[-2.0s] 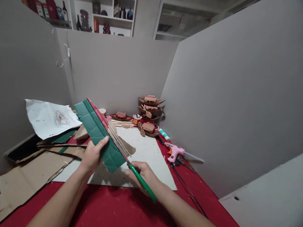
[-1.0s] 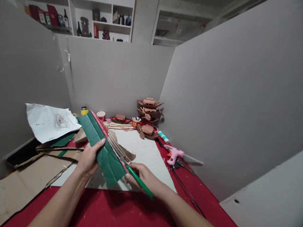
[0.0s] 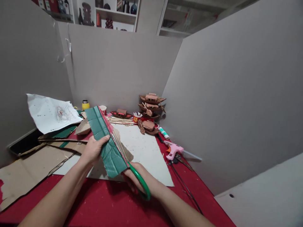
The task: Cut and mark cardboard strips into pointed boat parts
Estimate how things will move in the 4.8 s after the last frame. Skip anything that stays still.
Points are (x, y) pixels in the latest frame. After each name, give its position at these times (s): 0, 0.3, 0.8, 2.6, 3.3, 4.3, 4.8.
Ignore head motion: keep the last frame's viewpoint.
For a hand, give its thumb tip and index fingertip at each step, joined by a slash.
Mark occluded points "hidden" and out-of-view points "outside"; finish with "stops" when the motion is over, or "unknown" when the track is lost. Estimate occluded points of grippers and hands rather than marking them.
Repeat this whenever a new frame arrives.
green and brown cardboard strip: (106, 142) (107, 143) (111, 147) (116, 164) (118, 171) (117, 169) (119, 168)
ragged cardboard offcut: (119, 142) (119, 143) (122, 143) (126, 151) (126, 152) (134, 157) (138, 156)
left hand: (112, 135)/(110, 133) (113, 137)/(111, 134) (116, 138)/(114, 135) (114, 137)/(112, 135) (113, 135)/(110, 135) (112, 135)/(111, 135) (116, 137)/(114, 138)
right hand: (121, 170)/(125, 179) (125, 164)/(129, 187) (121, 168)/(126, 176) (119, 172)/(116, 174) (122, 171)/(119, 171) (120, 167)/(117, 170) unknown

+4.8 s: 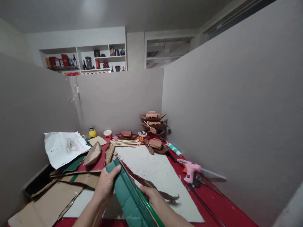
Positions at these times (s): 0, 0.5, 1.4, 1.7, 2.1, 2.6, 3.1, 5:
green and brown cardboard strip: (131, 202) (131, 208) (137, 216) (131, 214) (112, 188) (140, 209) hidden (151, 179)
green and orange scissors: (142, 196) (142, 192) (142, 186) (143, 186) (140, 192) (141, 185) hidden (165, 171)
ragged cardboard offcut: (148, 185) (156, 189) (150, 223) outside outside outside (161, 221) hidden
left hand: (123, 165)/(122, 165) (128, 170)/(128, 168) (122, 169)/(121, 167) (120, 167)/(119, 165) (99, 157)/(100, 156) (120, 164)/(121, 165) outside outside

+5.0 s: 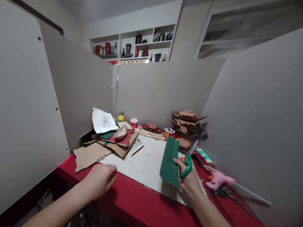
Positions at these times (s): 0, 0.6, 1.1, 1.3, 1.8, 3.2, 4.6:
green and brown cardboard strip: (170, 163) (169, 163) (168, 163) (168, 166) (157, 175) (149, 174) (146, 156)
green and orange scissors: (187, 161) (186, 158) (185, 157) (184, 159) (171, 164) (179, 156) (171, 162)

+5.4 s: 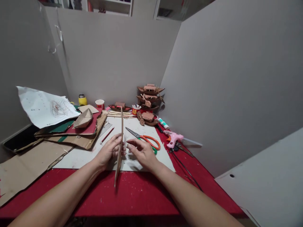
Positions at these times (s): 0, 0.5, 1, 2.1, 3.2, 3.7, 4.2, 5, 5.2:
green and brown cardboard strip: (120, 148) (134, 147) (129, 153) (131, 158) (126, 153) (125, 155) (128, 157) (131, 160) (129, 158)
left hand: (122, 139)/(124, 136) (131, 153)/(130, 154) (128, 150)/(131, 145) (130, 148)/(132, 149) (127, 139)/(130, 143) (126, 139)/(134, 148) (135, 151)/(139, 152) (138, 159)/(140, 153) (137, 156)/(137, 151)
right hand: (128, 145)/(125, 145) (136, 136)/(132, 138) (128, 141)/(125, 144) (129, 142)/(126, 145) (135, 133)/(129, 137) (135, 135)/(133, 135) (133, 138)/(133, 143) (136, 135)/(134, 136) (133, 138)/(131, 138)

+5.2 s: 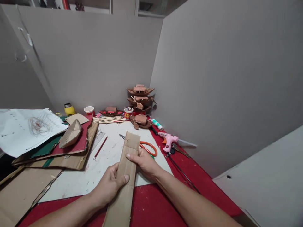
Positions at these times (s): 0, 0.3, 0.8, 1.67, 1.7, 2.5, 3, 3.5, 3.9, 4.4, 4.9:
green and brown cardboard strip: (125, 180) (126, 179) (123, 180) (125, 173) (126, 173) (126, 165) (130, 158) (124, 166) (131, 152) (132, 156) (138, 174)
left hand: (133, 177)/(134, 167) (133, 175)/(133, 167) (129, 167)/(131, 166) (127, 164)/(128, 175) (127, 165)/(128, 175) (126, 167)/(128, 174) (125, 166)/(129, 171) (126, 165)/(126, 171) (126, 166)/(131, 177) (127, 172)/(128, 186) (138, 188)/(134, 200)
right hand: (127, 155)/(125, 154) (126, 156)/(125, 159) (124, 157)/(125, 166) (126, 156)/(126, 159) (126, 156)/(125, 159) (124, 162)/(125, 163) (126, 156)/(128, 161) (124, 165)/(128, 168) (123, 162)/(124, 163) (128, 154)/(127, 153) (134, 142)/(129, 149)

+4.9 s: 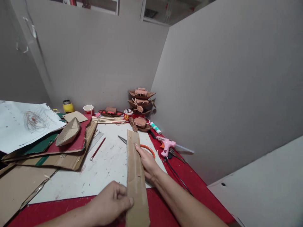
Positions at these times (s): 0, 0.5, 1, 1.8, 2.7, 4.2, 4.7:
green and brown cardboard strip: (136, 177) (130, 184) (131, 187) (124, 177) stops
green and orange scissors: (143, 148) (143, 148) (143, 148) (137, 147) (137, 148) (141, 147) (141, 147)
red pencil: (98, 149) (98, 149) (98, 149) (101, 142) (100, 139) (132, 171) (138, 164)
clear plastic ruler: (95, 141) (95, 141) (95, 141) (95, 141) (95, 141) (105, 143) (114, 152)
left hand: (138, 192)/(132, 204) (121, 150)/(122, 154) (120, 154)/(118, 162) (99, 144)/(99, 143) (100, 145)/(102, 143) (110, 134)/(111, 133) (124, 142)/(125, 143)
right hand: (134, 144)/(129, 150) (123, 151)/(122, 162) (123, 152)/(125, 165) (128, 153)/(127, 149) (144, 152)/(140, 146) (126, 179)/(125, 160) (131, 164)/(129, 157)

